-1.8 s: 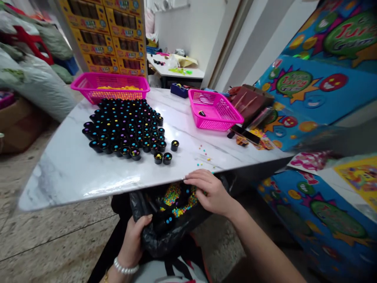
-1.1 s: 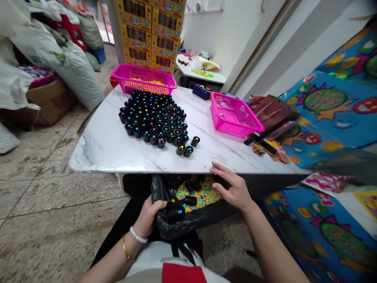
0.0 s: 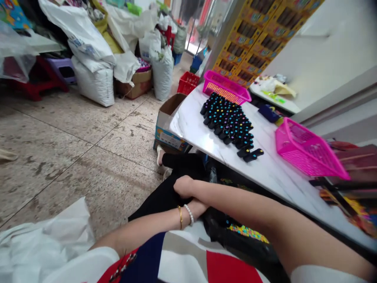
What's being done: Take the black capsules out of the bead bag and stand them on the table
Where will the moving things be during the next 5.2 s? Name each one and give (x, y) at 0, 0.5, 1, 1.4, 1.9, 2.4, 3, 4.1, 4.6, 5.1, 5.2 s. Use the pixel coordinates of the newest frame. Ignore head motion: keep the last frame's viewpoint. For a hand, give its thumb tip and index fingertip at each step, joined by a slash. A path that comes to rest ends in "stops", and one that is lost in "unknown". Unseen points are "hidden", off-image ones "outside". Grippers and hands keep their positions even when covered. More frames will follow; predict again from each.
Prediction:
bead bin lined with a black bag: hidden hidden (211, 199) (203, 195) (205, 195) (203, 197) (201, 197) hidden hidden (197, 200) (199, 199)
black capsule with blue dot: hidden hidden (215, 198) (207, 205) (209, 206) (225, 203) (225, 201) (266, 168) (252, 150) (254, 154) (254, 154)
right hand: (168, 191)/(177, 194) (215, 193)/(213, 193) (222, 196)/(222, 195) (210, 207)/(203, 200) (212, 208)/(205, 202) (228, 207)/(223, 199) (228, 207)/(224, 195) (254, 167)/(281, 157) (240, 154)/(254, 147) (246, 174)/(255, 160) (225, 187)/(219, 178)

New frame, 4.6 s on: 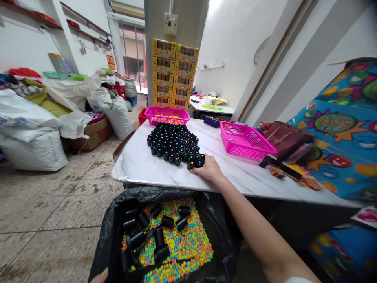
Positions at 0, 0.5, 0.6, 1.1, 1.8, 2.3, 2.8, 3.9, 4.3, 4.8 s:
bead bin lined with a black bag: hidden (162, 251) (164, 248) (163, 242) (163, 239) (165, 250) hidden (161, 237) stops
black capsule with green dot: (181, 224) (181, 224) (181, 224) (178, 238) (179, 238) (208, 174) (207, 161) stops
black capsule with pink dot: (185, 211) (185, 211) (185, 211) (185, 211) (185, 211) (185, 211) (185, 211) (178, 251) (182, 234) (182, 236)
right hand: (191, 170)/(201, 158) (193, 193)/(195, 174) (183, 217)/(174, 209) (183, 238)/(177, 229) (180, 245)/(172, 236) (207, 179)/(209, 171) (213, 170)/(213, 163) (181, 250)/(172, 245) (184, 238)/(181, 235) (184, 237)/(180, 224)

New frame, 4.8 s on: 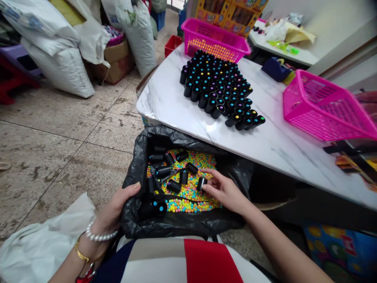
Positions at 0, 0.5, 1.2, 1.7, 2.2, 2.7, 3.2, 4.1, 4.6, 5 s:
black capsule with pink dot: (202, 185) (195, 188) (212, 174) (261, 147) (257, 129) stops
black capsule with blue dot: (191, 168) (191, 168) (191, 168) (191, 168) (191, 168) (193, 171) (186, 184) (190, 180) (193, 190) (212, 170)
right hand: (204, 187)/(201, 175) (198, 191)/(194, 183) (213, 180)/(212, 172) (261, 152)/(264, 148) (257, 138)/(255, 144) (199, 177)/(193, 167) (191, 188)/(187, 170) (191, 186)/(187, 178) (199, 194)/(194, 183) (216, 174)/(216, 164)

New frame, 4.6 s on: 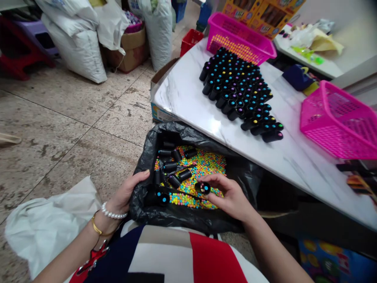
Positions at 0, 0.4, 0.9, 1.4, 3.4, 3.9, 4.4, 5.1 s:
bead bin lined with a black bag: (193, 179) (193, 182) (194, 185) (195, 180) hidden (218, 163) stops
black capsule with blue dot: (203, 188) (224, 170) (256, 132) stops
black capsule with blue dot: (184, 175) (184, 175) (184, 175) (188, 179) (263, 152) (249, 154) (245, 157) (229, 163)
right hand: (208, 193)/(204, 181) (229, 175)/(230, 166) (254, 138)/(256, 148) (193, 183)/(189, 176) (268, 155)/(273, 149) (263, 158)/(265, 145) (258, 160)/(262, 146) (240, 163)/(244, 151)

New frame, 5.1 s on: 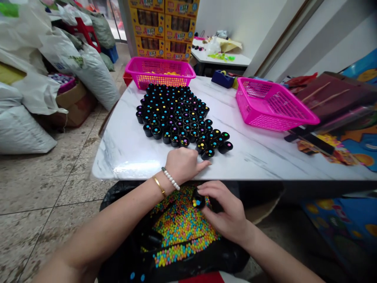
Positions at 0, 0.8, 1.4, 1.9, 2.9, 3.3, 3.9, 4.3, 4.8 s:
bead bin lined with a black bag: (174, 232) (174, 232) (174, 232) (174, 232) (174, 232) (179, 233) (169, 247) (169, 243) (170, 242)
black capsule with blue dot: (199, 200) (204, 195) (214, 186) (222, 153) hidden hidden hidden hidden hidden
black capsule with purple dot: (154, 237) (154, 237) (154, 237) (154, 237) (154, 237) (154, 237) (169, 245) (177, 236) (190, 223)
left hand: (212, 162)/(193, 163) (209, 159)/(193, 161) (213, 161)/(193, 161) (206, 153)/(193, 160) (145, 219)/(145, 207) (111, 257)/(114, 234) (116, 282)/(128, 247) (117, 276)/(129, 268) (118, 274)/(127, 268)
right hand: (206, 202)/(200, 193) (214, 198)/(208, 190) (214, 190)/(216, 179) (214, 158)/(218, 151) (241, 140)/(238, 133) (170, 235)/(166, 228) (174, 247)/(163, 247) (183, 246)/(170, 238) (194, 230)/(183, 227)

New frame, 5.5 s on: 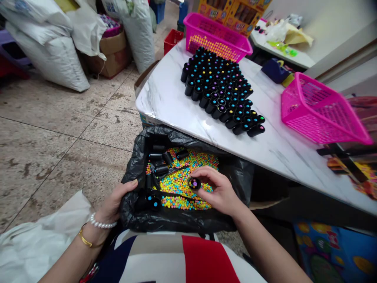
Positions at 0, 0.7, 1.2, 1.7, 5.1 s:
black capsule with purple dot: (195, 183) (259, 142) stops
black capsule with blue dot: (161, 171) (161, 171) (161, 171) (185, 187) (241, 138)
left hand: (142, 182)/(146, 180) (142, 182)/(145, 182) (124, 171)/(141, 170) (139, 179)/(134, 176) unknown
right hand: (198, 189)/(194, 178) (258, 152)/(274, 141) (168, 177)/(162, 167) (188, 187)/(184, 186) (216, 159)/(218, 161)

